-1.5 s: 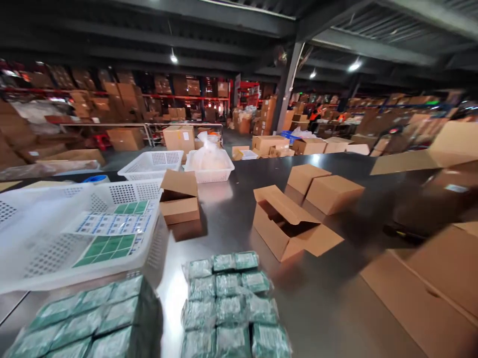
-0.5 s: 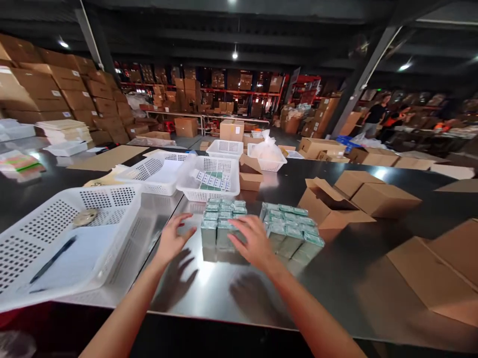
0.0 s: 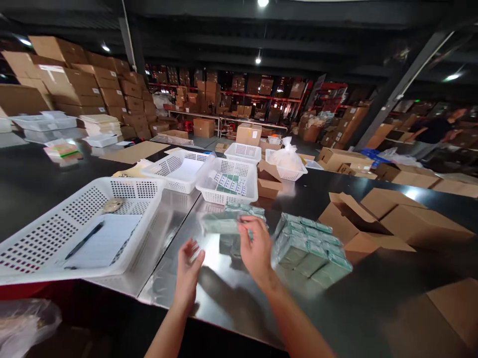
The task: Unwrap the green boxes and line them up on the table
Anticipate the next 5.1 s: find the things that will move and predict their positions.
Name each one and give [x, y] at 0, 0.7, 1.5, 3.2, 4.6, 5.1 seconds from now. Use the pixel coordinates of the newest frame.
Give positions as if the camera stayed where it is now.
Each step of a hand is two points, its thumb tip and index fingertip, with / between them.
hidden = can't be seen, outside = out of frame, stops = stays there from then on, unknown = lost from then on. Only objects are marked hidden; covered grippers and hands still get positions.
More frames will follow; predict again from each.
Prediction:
green box: [222, 223] [217, 258] [179, 274] [179, 274] [177, 264] [175, 266]
green box: [236, 242] [236, 242] [236, 242] [225, 290] [191, 268] [192, 269]
green box: [257, 242] [257, 242] [257, 242] [257, 242] [257, 242] [256, 261]
clear plastic wrappers: hidden [229, 296] [139, 357] [226, 335] [157, 314] [187, 328]
left hand: [203, 244]/[195, 237] [228, 278]/[225, 268] [160, 332]/outside [215, 284]/[218, 283] [174, 286]/[177, 264] unknown
right hand: [242, 228]/[240, 232] [232, 297]/[235, 300] [214, 246]/[223, 229] [230, 337]/[233, 326] [183, 309]/[189, 266] [268, 272]/[260, 260]

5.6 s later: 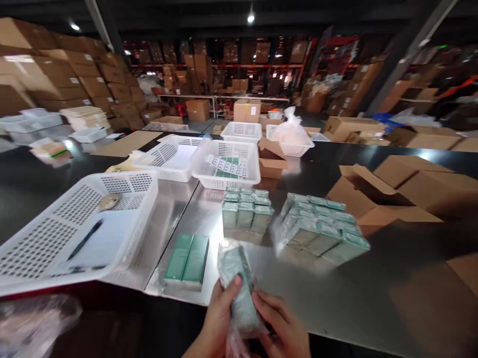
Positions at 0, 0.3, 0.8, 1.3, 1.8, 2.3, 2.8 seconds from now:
green box: [240, 288] [236, 280] [222, 287] [215, 266] stops
green box: [301, 234] [301, 234] [301, 234] [301, 234] [301, 234] [261, 238] [290, 321]
clear plastic wrappers: [236, 340] [236, 341] [217, 335] [145, 347] [162, 355] [205, 340] outside
left hand: [239, 276]/[241, 276] [243, 302]/[243, 293] [219, 327]/[223, 334] [160, 330]/[154, 318] [178, 341]/outside [228, 325]/[227, 315] outside/[311, 340]
right hand: [255, 320]/[253, 294] [252, 305]/[256, 279] [222, 249]/[226, 244] [206, 299]/[212, 250] [258, 260]/[265, 250] [269, 248]/[277, 234] outside

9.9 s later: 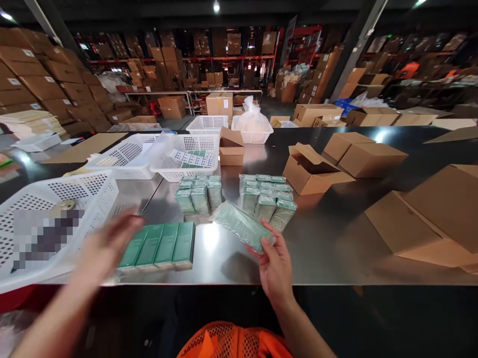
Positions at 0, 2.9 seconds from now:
green box: [243, 227] [198, 241]
left hand: [144, 216]/[141, 210] [233, 245]/[229, 243]
right hand: [265, 238]/[263, 228] [220, 295]/[220, 260]

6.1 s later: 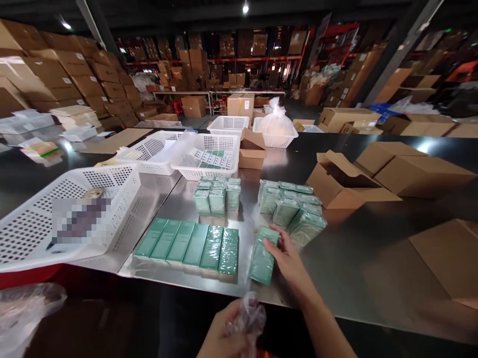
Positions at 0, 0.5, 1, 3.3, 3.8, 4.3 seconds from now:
green box: [264, 255] [245, 252] stops
clear plastic wrappers: [248, 320] [200, 341] [206, 330] hidden hidden hidden
left hand: [258, 333]/[260, 318] [210, 322]/[201, 354] [218, 327]/[216, 310] unknown
right hand: [267, 241]/[270, 230] [232, 278]/[244, 244] [259, 232]/[257, 235] unknown

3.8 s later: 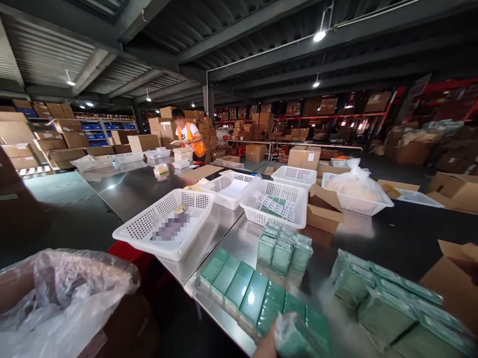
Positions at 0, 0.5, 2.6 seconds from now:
left hand: [261, 297]/[264, 292] outside outside

